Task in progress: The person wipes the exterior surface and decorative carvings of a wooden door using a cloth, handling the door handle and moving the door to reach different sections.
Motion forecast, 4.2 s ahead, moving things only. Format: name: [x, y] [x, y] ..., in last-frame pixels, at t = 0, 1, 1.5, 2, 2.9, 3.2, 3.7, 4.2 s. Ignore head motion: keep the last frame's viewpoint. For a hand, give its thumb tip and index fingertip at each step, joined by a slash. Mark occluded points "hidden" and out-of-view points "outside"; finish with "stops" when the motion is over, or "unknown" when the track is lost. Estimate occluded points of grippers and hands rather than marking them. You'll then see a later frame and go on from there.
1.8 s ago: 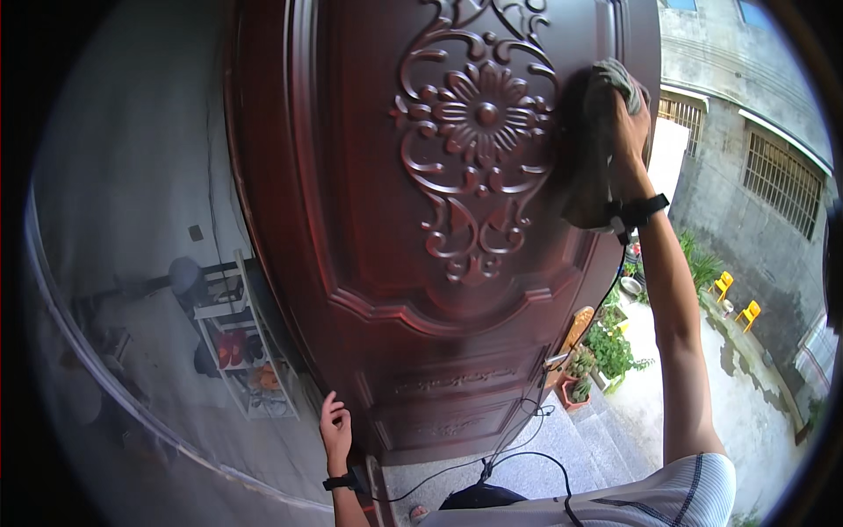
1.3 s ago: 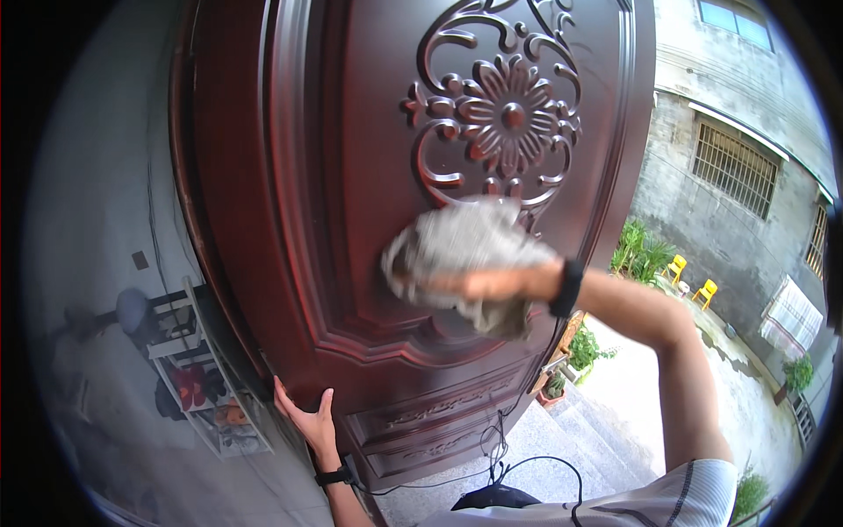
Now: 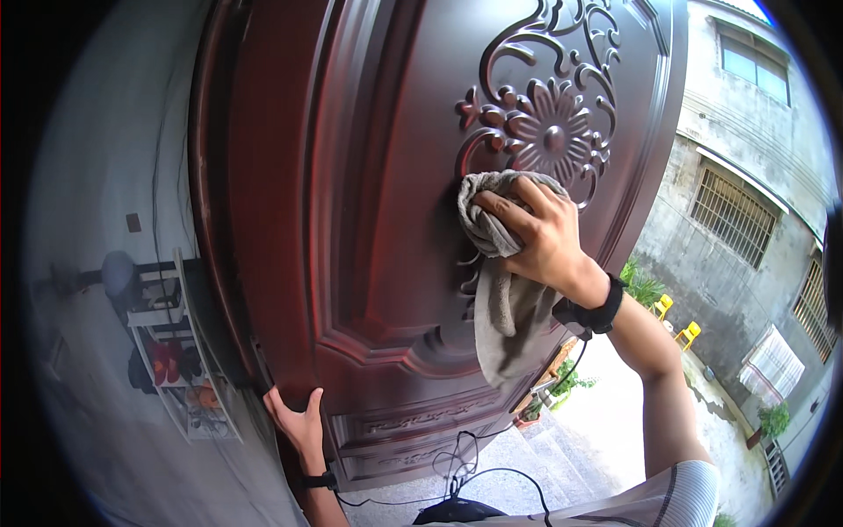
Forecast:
gray cloth: [504, 257] [545, 279] [592, 277] [553, 250] [549, 235] [563, 234] [597, 186] [561, 222]
carved dark red wooden door: [441, 237] [441, 245] [436, 236] [422, 229] [427, 229] [423, 224] [431, 220] [431, 214]
left hand: [318, 387]/[279, 381] [310, 385]/[275, 378] [285, 390]/[265, 380] [290, 391]/[266, 382] [304, 391]/[278, 387] stops
right hand: [505, 221]/[484, 179] [552, 240]/[544, 205] [590, 275]/[595, 249] [540, 224]/[542, 190] [550, 206]/[552, 171] [558, 203]/[563, 175] [604, 155]/[620, 130] [549, 212]/[554, 182]

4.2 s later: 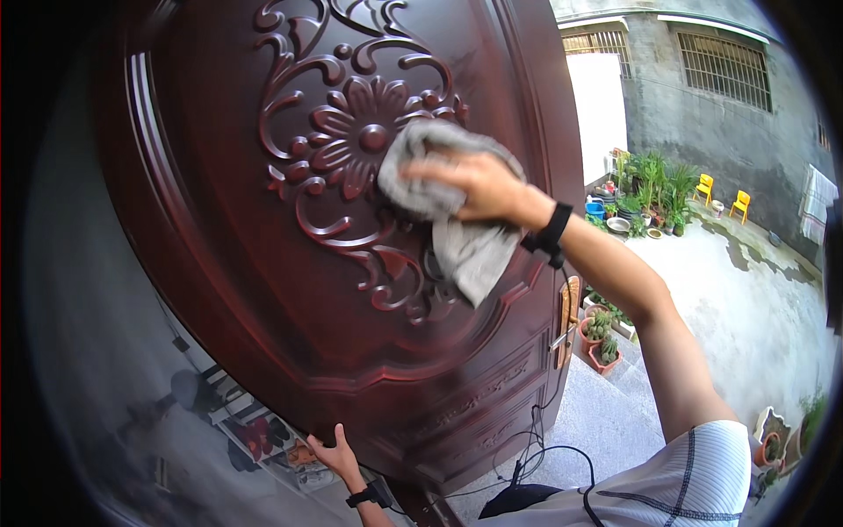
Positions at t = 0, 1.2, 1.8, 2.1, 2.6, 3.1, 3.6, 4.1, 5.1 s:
gray cloth: [450, 198] [369, 114] [378, 237] [359, 189] [379, 230] [379, 188] [378, 201] [378, 180] [381, 155]
carved dark red wooden door: [369, 237] [366, 240] [365, 234] [363, 235] [368, 229] [368, 219] [365, 212] [367, 211] [376, 224]
right hand: [439, 193]/[410, 169] [368, 115]/[353, 63] [386, 224]/[348, 166] [356, 176]/[337, 101] [381, 219]/[347, 144] [384, 178]/[350, 100] [378, 190]/[346, 114] [371, 175]/[341, 101] [373, 133]/[342, 67]

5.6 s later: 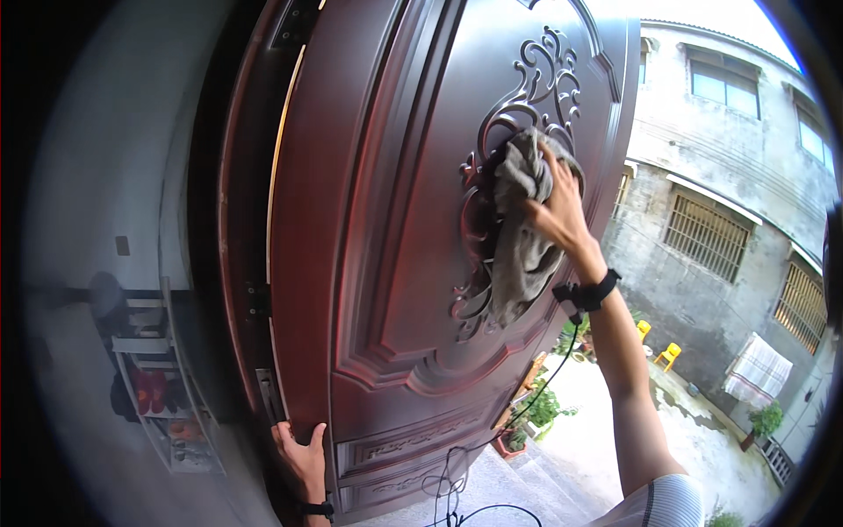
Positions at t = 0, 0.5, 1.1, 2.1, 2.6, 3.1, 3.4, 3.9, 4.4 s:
gray cloth: [524, 217] [523, 228] [529, 229] [503, 237] [512, 234] [499, 225] [505, 234] stops
carved dark red wooden door: [441, 257] [433, 266] [386, 256] [346, 259] [360, 251] [358, 247] [365, 246] [391, 248] [401, 247]
left hand: [321, 424]/[293, 424] [314, 422]/[288, 423] [292, 420]/[272, 420] [287, 420]/[268, 420] [294, 419]/[271, 422] [291, 419]/[270, 419] [292, 422]/[270, 424] [306, 419]/[284, 420] [307, 421]/[284, 422]
right hand: [527, 199]/[542, 138] [526, 205]/[544, 153] [523, 213]/[535, 164] [509, 206]/[523, 159] [506, 204]/[526, 156] [495, 206]/[510, 156] [496, 215]/[513, 162] [510, 207]/[525, 157] [507, 215]/[524, 165]

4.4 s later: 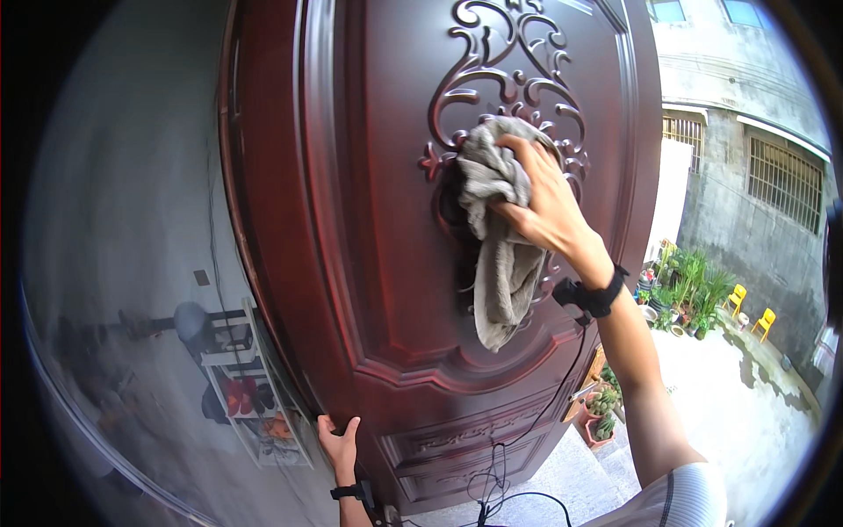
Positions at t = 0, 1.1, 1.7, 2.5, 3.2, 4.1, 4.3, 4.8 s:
gray cloth: [501, 217] [500, 235] [502, 251] [516, 231] [510, 211] [509, 233] [530, 211] [533, 229]
carved dark red wooden door: [441, 244] [449, 251] [435, 268] [437, 270] [447, 250] [451, 255] [454, 255] [419, 251]
left hand: [356, 416]/[336, 417] [360, 417]/[340, 419] [354, 418]/[336, 418] [349, 415]/[331, 418] [352, 417]/[332, 420] [353, 418]/[334, 419] [353, 415]/[336, 416] [339, 418]/[320, 422]
right hand: [499, 200]/[504, 140] [495, 209]/[503, 146] [502, 232]/[515, 173] [502, 203]/[507, 144] [507, 178]/[522, 119] [514, 214]/[516, 154] [530, 169]/[535, 119] [527, 214]/[541, 162]

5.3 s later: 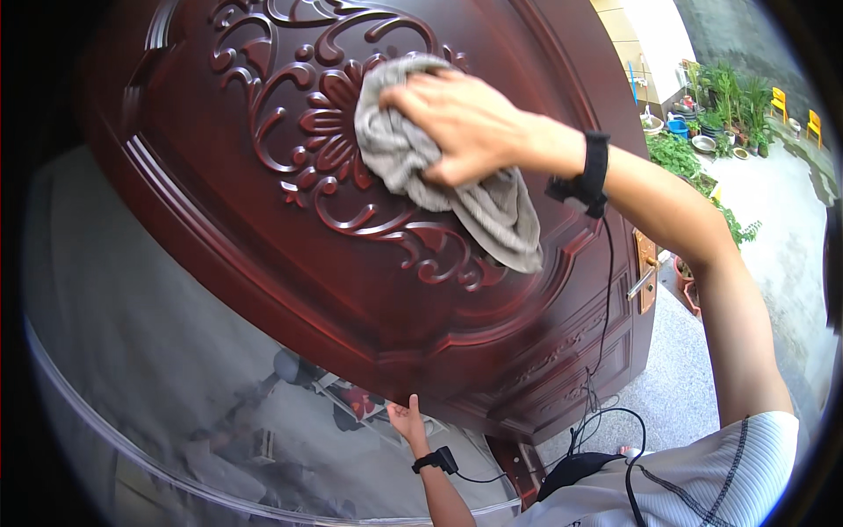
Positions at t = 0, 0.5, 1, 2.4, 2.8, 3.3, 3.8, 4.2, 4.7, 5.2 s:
gray cloth: [441, 158] [446, 148] [426, 179] [388, 191] [391, 205] [487, 207] [543, 255] [536, 286] [463, 262] [476, 252]
carved dark red wooden door: [395, 211] [388, 207] [392, 218] [451, 224] [448, 232] [445, 214] [387, 239] [372, 240] [418, 230] [402, 226]
left hand: [413, 393]/[402, 398] [411, 393]/[401, 400] [416, 389]/[405, 400] [431, 388]/[418, 395] [425, 387]/[415, 396] [392, 394]/[409, 395] [370, 413]/[371, 409] [368, 420]/[370, 415] [389, 410]/[391, 401] [394, 411]/[394, 403]
right hand: [430, 151]/[397, 101] [422, 139]/[381, 94] [417, 174]/[366, 146] [359, 160]/[312, 127] [351, 166]/[313, 127] [496, 191]/[465, 151] [550, 270]/[535, 236] [535, 308]/[534, 275] [450, 286]/[427, 253] [472, 265]/[459, 229]

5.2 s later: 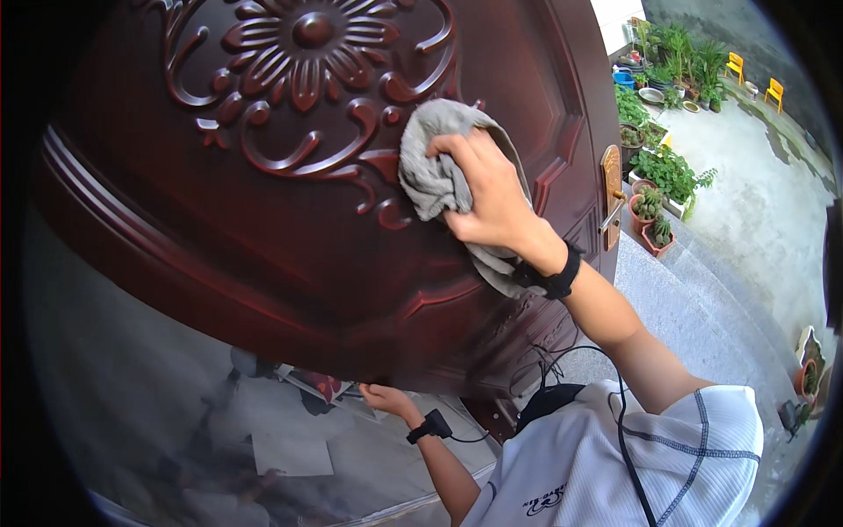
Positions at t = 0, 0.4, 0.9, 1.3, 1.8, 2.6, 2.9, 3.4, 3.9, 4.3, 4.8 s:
gray cloth: [454, 178] [462, 145] [456, 137] [471, 141] [471, 154] [486, 200] [507, 193] [490, 151] [493, 84] [495, 210] [532, 159]
carved dark red wooden door: [349, 178] [336, 176] [336, 191] [338, 192] [339, 190] [376, 206] [397, 200] [366, 205] [332, 227] [325, 230] [323, 230]
left hand: [367, 384]/[365, 375] [363, 386]/[360, 377] [357, 390]/[353, 382] [359, 388]/[357, 380] [362, 387]/[360, 378] [378, 379]/[378, 373] [381, 376]/[384, 371] [369, 388]/[371, 378] [356, 399]/[360, 392] [352, 402]/[357, 396] [350, 406]/[352, 399]
right hand: [449, 195]/[435, 151] [458, 155]/[452, 105] [452, 140]/[443, 93] [474, 155]/[466, 109] [470, 180]/[446, 139] [489, 172]/[482, 142] [506, 168]/[493, 143] [504, 149]/[488, 114] [496, 97]/[489, 53] [505, 245]/[486, 221] [524, 200]/[512, 163]

